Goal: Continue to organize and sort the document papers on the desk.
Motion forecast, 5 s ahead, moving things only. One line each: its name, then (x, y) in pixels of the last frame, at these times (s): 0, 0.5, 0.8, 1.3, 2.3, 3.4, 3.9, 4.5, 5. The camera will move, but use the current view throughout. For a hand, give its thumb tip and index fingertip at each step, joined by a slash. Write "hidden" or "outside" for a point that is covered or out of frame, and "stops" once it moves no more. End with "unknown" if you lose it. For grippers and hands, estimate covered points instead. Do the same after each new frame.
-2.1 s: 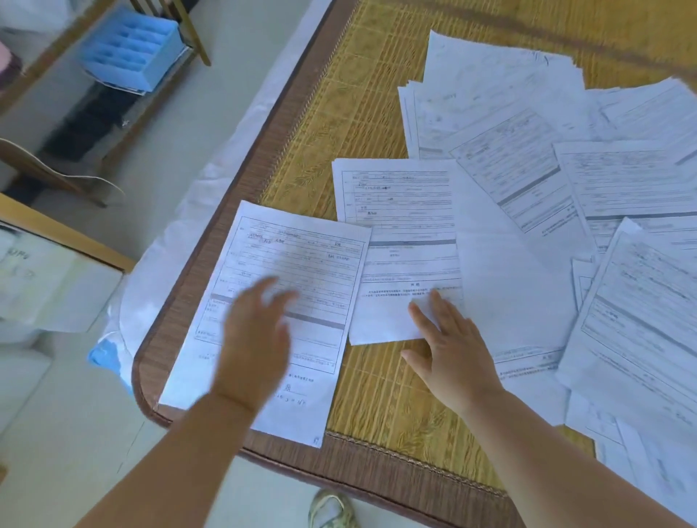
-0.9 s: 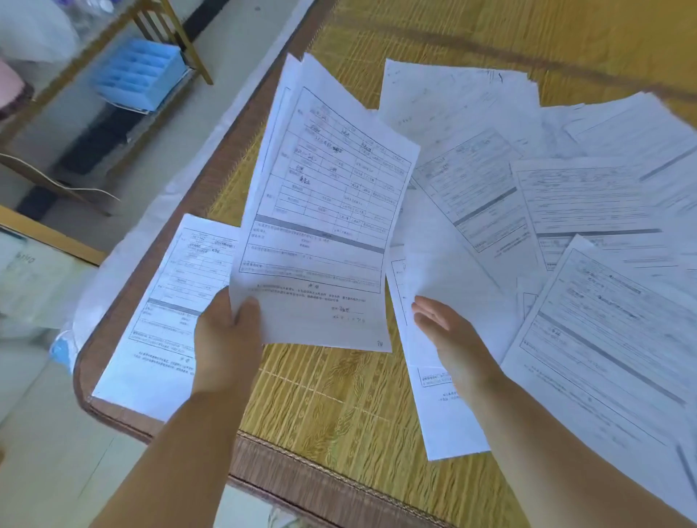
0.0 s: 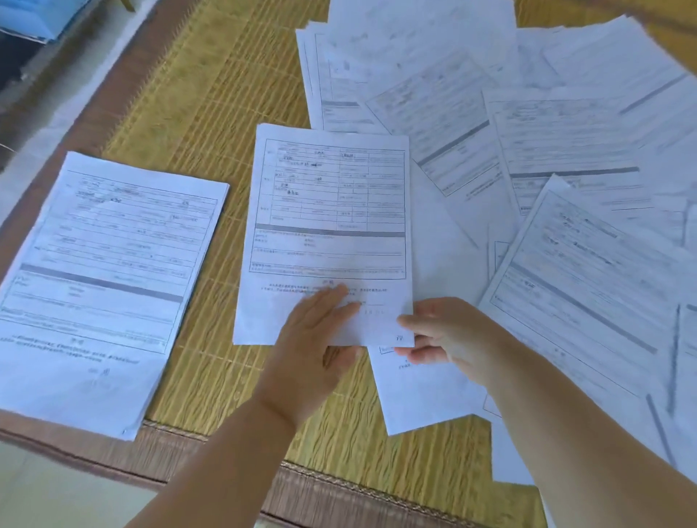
stack of printed forms: (329, 234) (331, 233) (329, 236) (329, 235) (331, 236) (330, 269) (300, 263) (299, 267) (308, 261)
left hand: (359, 344)/(358, 300) (359, 340)/(351, 302) (353, 323)/(353, 315) (339, 308)/(342, 303) (360, 349)/(365, 334) (187, 441)/(189, 412) (288, 390)/(281, 337) (285, 382)/(286, 353) (279, 383)/(283, 330)
right hand: (396, 321)/(391, 322) (382, 311)/(402, 330) (394, 286)/(396, 324) (388, 314)/(417, 331) (404, 285)/(389, 303) (345, 366)/(339, 366) (317, 345)/(335, 373) (327, 329)/(366, 362) (374, 325)/(368, 327)

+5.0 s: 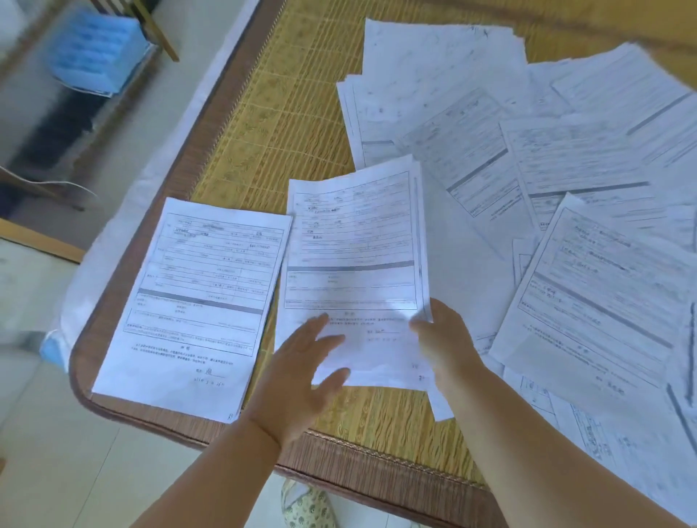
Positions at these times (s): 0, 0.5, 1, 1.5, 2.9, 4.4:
stack of printed forms: (354, 272) (304, 141) (273, 144) (272, 127) stops
single filled-in form: (599, 307) (599, 307) (599, 307) (599, 307) (522, 273) (475, 251)
left hand: (352, 371)/(345, 331) (219, 166)/(220, 134) (203, 148)/(190, 122) (369, 264)/(384, 243) (475, 316)/(452, 332) (423, 402)/(437, 395)
right hand: (421, 324)/(417, 325) (368, 196)/(367, 178) (406, 240)/(391, 229) (542, 303)/(525, 284) (640, 396)/(631, 380) (506, 324)/(500, 318)

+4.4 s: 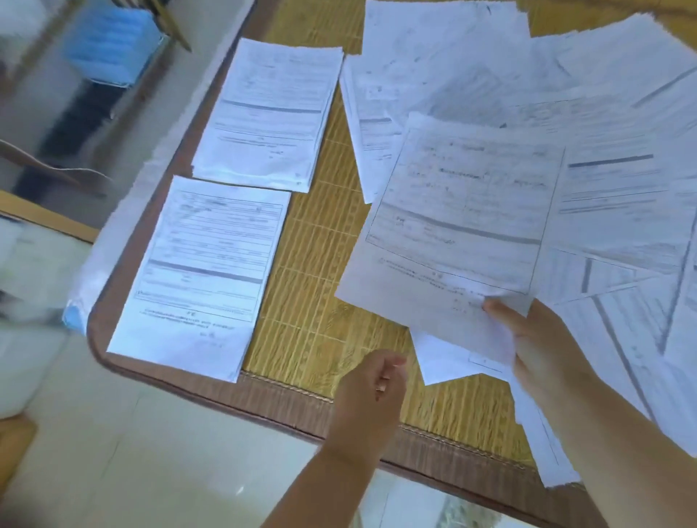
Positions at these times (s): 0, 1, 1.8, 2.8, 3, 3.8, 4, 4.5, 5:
neat stack of signed forms: (207, 274) (220, 268) (212, 264) stops
single filled-in form: (460, 229) (339, 308) (318, 309) stops
loose handwritten forms: (626, 359) (626, 359) (626, 359) (652, 396) (658, 401) (619, 400) (599, 392) (531, 366) (523, 356)
left hand: (400, 366)/(412, 359) (213, 357)/(205, 367) (265, 362)/(277, 349) (560, 439)/(563, 419) (564, 423)/(552, 390) (485, 359)/(467, 313) (469, 366)/(460, 324) (502, 397)/(486, 366) (577, 470)/(552, 411)
right hand: (483, 296)/(478, 290) (359, 371)/(357, 386) (381, 354)/(387, 348) (671, 441)/(689, 417) (681, 479)/(683, 450) (572, 508)/(573, 466) (543, 498)/(546, 454) (565, 448)/(543, 419) (633, 393)/(620, 402)

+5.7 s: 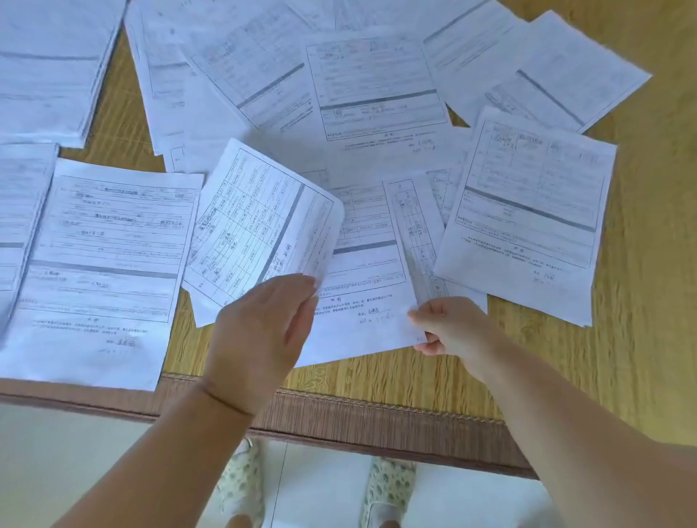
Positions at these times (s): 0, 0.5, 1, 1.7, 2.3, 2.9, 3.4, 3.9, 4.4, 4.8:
loose handwritten forms: (289, 245) (342, 261) (334, 251) (297, 217) (248, 164) (273, 209) (296, 254) (316, 270) (312, 274) (308, 280)
bunch of forms with unsigned top sheet: (419, 234) (419, 234) (419, 234) (349, 282) (334, 286) (344, 300) (345, 330) (375, 345) (383, 340) (379, 344)
left hand: (310, 296)/(316, 285) (329, 371)/(355, 329) (353, 333)/(360, 324) (248, 238)/(248, 163) (184, 167)/(213, 152) (216, 227)/(244, 215) (277, 340)/(313, 332) (334, 408)/(324, 374) (338, 427)/(336, 361) (343, 403)/(336, 360)
right hand: (408, 314)/(415, 330) (422, 323)/(413, 329) (425, 296)/(404, 311) (368, 334)/(366, 299) (335, 389)/(342, 354) (316, 387)/(365, 338) (374, 384)/(388, 310) (412, 405)/(412, 415) (400, 387)/(410, 411) (430, 372)/(407, 387)

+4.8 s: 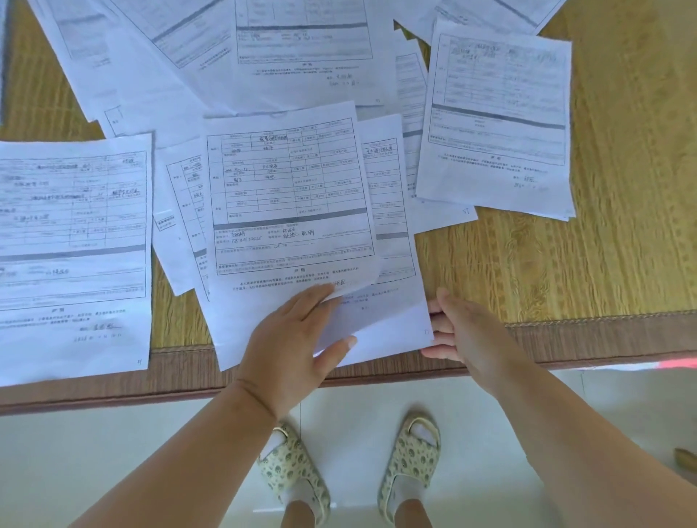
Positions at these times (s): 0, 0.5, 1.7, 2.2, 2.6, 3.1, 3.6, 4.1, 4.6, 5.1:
loose handwritten forms: (291, 218) (290, 219) (291, 219) (283, 213) (265, 214) (277, 291) stops
bunch of forms with unsigned top sheet: (376, 278) (381, 278) (378, 272) (365, 260) (495, 152) (366, 63) hidden hidden outside (67, 93)
left hand: (352, 336)/(336, 301) (354, 349)/(336, 290) (349, 321)/(339, 303) (332, 315)/(323, 281) (314, 327)/(316, 313) (271, 153)/(276, 155) unknown
right hand: (432, 291)/(412, 311) (424, 300)/(412, 306) (414, 268)/(401, 295) (387, 277)/(380, 272) (565, 216)/(556, 211) (459, 143)/(446, 134) unknown

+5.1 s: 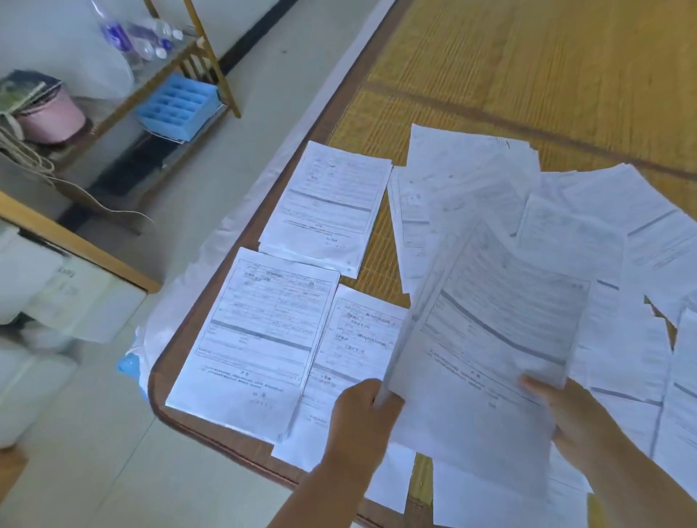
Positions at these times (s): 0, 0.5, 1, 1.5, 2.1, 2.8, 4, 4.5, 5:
neat stack of signed forms: (259, 340) (259, 340) (262, 330) (264, 324) (267, 327) (266, 324) (240, 328) stops
single filled-in form: (348, 381) (348, 381) (348, 381) (348, 381) (348, 381) (348, 381) (440, 430) (401, 397) hidden
bunch of forms with unsigned top sheet: (488, 348) (493, 289) (453, 336) (427, 334) (418, 332) (441, 319) (574, 374) (504, 334) (470, 259)
left hand: (399, 390)/(380, 414) (316, 415)/(290, 372) (258, 380)/(268, 366) (256, 369)/(249, 386) (247, 379)/(251, 376) (258, 416)/(279, 374) (409, 497)/(415, 431) (333, 282)/(340, 259) (345, 240)/(340, 240)
right hand: (517, 379)/(511, 371) (495, 323)/(495, 324) (440, 387)/(441, 388) (430, 376)/(437, 375) (425, 369)/(436, 363) (445, 367)/(453, 359) (575, 399)/(569, 398) (535, 358)/(538, 357) (484, 274)/(483, 271)

